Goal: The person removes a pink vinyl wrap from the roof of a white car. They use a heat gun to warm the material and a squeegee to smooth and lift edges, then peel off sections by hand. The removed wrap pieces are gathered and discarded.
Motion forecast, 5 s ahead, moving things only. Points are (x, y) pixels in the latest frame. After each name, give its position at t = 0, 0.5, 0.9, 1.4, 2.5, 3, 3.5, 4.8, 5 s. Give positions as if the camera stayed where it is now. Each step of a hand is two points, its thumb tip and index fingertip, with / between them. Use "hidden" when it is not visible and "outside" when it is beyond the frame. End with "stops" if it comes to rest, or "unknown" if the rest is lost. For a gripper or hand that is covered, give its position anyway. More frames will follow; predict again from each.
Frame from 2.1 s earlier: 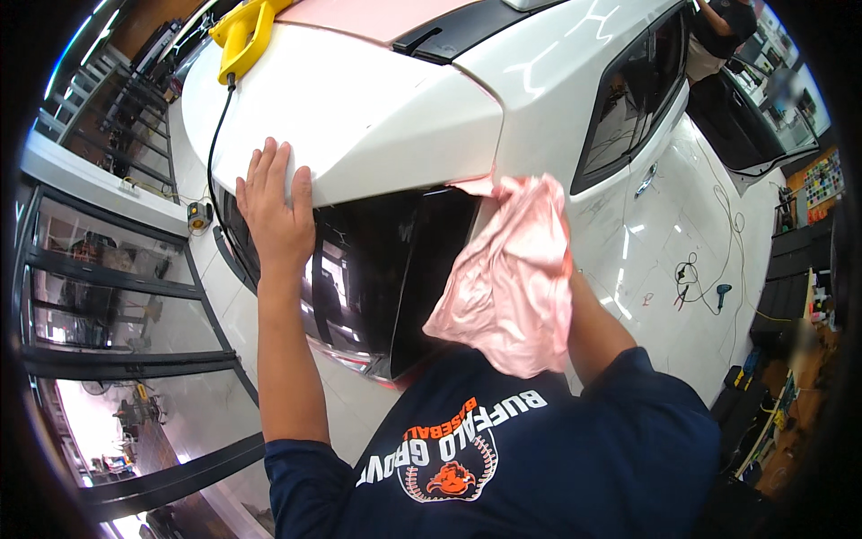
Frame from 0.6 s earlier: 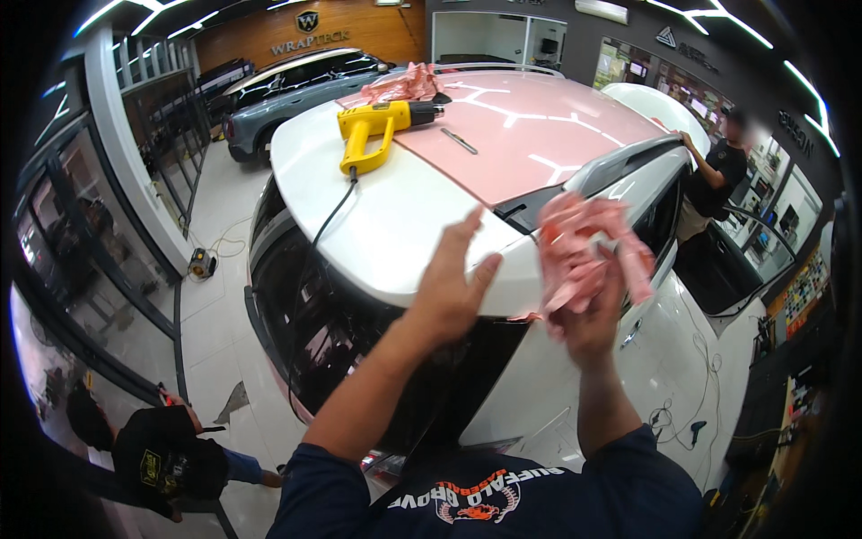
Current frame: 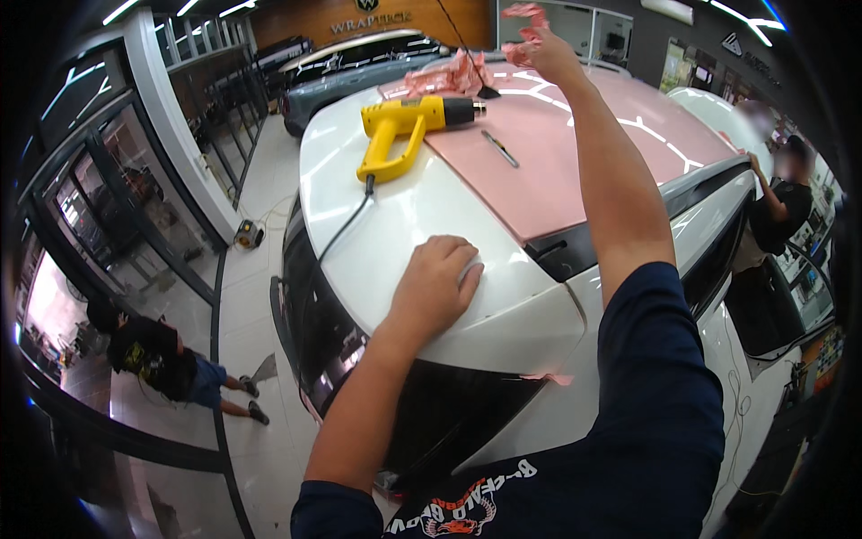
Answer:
left hand: (479, 270)/(477, 255) (462, 268)/(462, 256) (547, 336)/(558, 320) (539, 296)/(545, 285) (430, 176)/(419, 179) (424, 177)/(406, 183) (431, 179)/(417, 183) (446, 184)/(434, 189) (418, 159)/(404, 152)
right hand: (530, 50)/(528, 33) (565, 134)/(562, 139) (560, 136)/(553, 138) (563, 121)/(559, 117) (558, 126)/(547, 118) (571, 135)/(557, 121) (551, 127)/(544, 121) (561, 148)/(562, 144) (561, 148)/(558, 141)

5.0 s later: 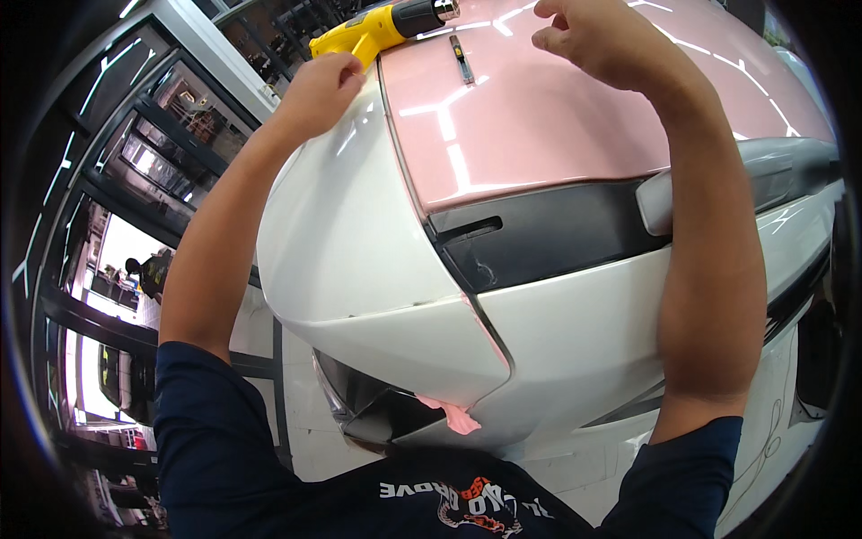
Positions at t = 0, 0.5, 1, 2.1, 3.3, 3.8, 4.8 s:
yellow heat gun: (373, 32) (360, 34) (318, 40) (323, 66) stops
slim utility knife: (461, 59) (461, 59) (461, 59) (440, 75) (405, 96) (436, 61) (395, 82)
left hand: (361, 78)/(352, 72) (358, 60)/(342, 60) (324, 64)/(318, 68) (381, 88)/(390, 82) (389, 103)/(398, 98) (382, 103)/(390, 97) (379, 100)/(384, 94)
right hand: (552, 34)/(556, 27) (528, 46)/(522, 38) (410, 106)/(411, 101) (454, 59)/(455, 58) (419, 74)/(421, 76) (458, 42)/(457, 45) (417, 58)/(418, 53)

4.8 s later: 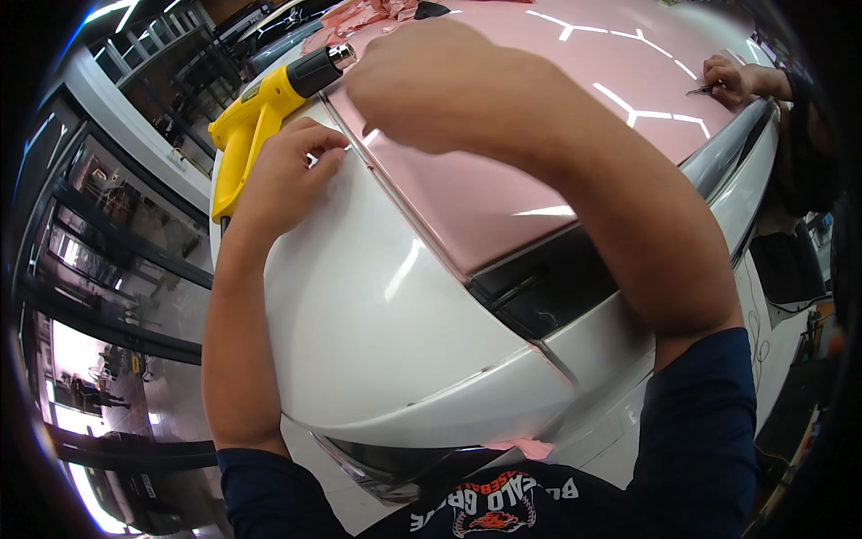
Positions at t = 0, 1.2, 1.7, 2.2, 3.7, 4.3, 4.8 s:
slim utility knife: (369, 133) hidden (411, 71) (403, 65) (467, 73) stops
thin pink vinyl strip: hidden hidden hidden hidden (506, 156) (554, 183) (379, 109)
left hand: (342, 155)/(343, 146) (332, 170)/(322, 172) (341, 165)/(327, 167) (350, 155)/(340, 156) (412, 166)/(393, 125) (530, 151)/(520, 136) (365, 109)/(364, 102)
right hand: (396, 104)/(394, 98) (428, 80)/(415, 78) (434, 71)/(423, 67) (419, 54)/(409, 47) (579, 193)/(547, 186) (577, 215)/(578, 118) (542, 319)/(538, 306)

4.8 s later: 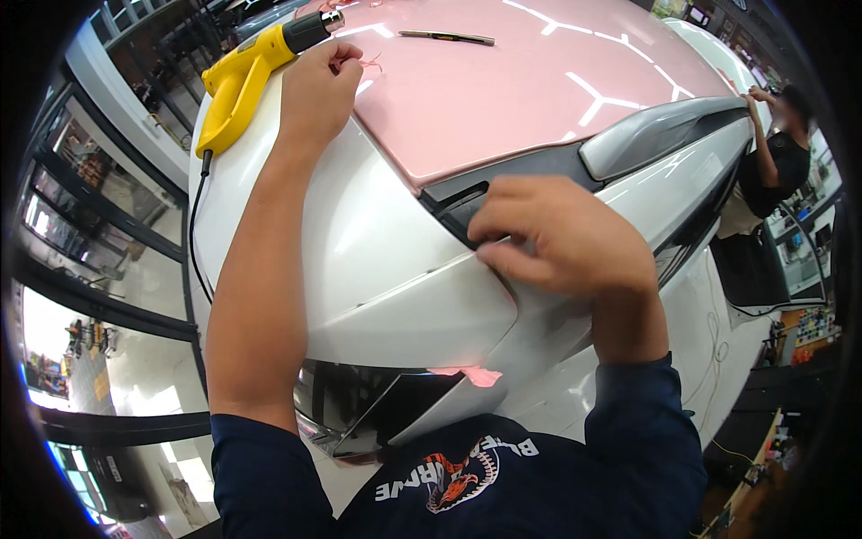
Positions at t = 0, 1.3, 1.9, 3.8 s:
yellow heat gun: (250, 73) (236, 75) (220, 79) (255, 467)
slim utility knife: (447, 38) (424, 34) (404, 56) hidden
left hand: (357, 61)/(356, 57) (256, 26)/(268, 23) (197, 111)/(182, 128) (246, 487)/(255, 481)
right hand: (498, 236)/(495, 226) (463, 32)/(465, 14) (440, 48)/(439, 44) (366, 513)/(362, 508)

